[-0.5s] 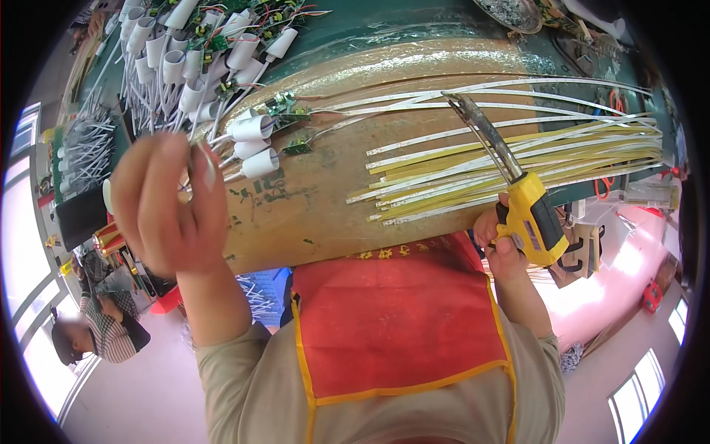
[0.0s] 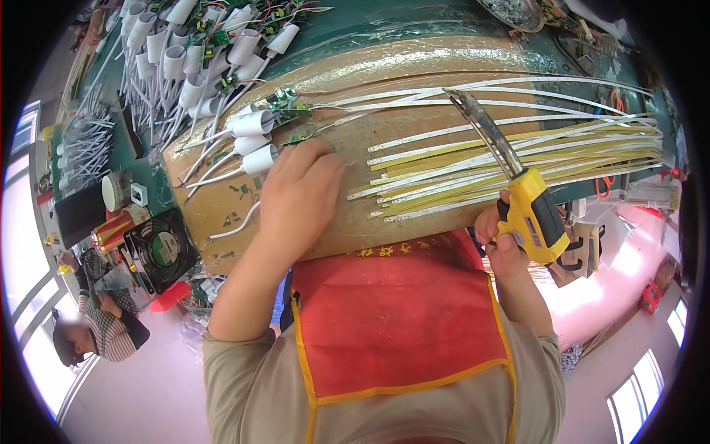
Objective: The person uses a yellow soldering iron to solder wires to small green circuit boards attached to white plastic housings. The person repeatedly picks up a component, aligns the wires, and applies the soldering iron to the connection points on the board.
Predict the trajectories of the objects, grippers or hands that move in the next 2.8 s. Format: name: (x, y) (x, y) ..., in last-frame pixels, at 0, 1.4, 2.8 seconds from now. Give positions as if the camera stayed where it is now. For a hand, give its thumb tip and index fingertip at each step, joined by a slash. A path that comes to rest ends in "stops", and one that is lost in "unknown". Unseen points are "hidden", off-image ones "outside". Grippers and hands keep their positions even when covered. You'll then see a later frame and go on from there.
yellow soldering iron: (522, 191) (459, 213) (465, 215)
white plastic housing with cable and circuit board: (262, 201) (280, 193) (281, 193)
left hand: (340, 168)/(340, 159) (360, 156)/(358, 151) (360, 155)/(359, 154)
right hand: (502, 242)/(496, 184) (451, 262)/(454, 238) (455, 265)/(460, 252)

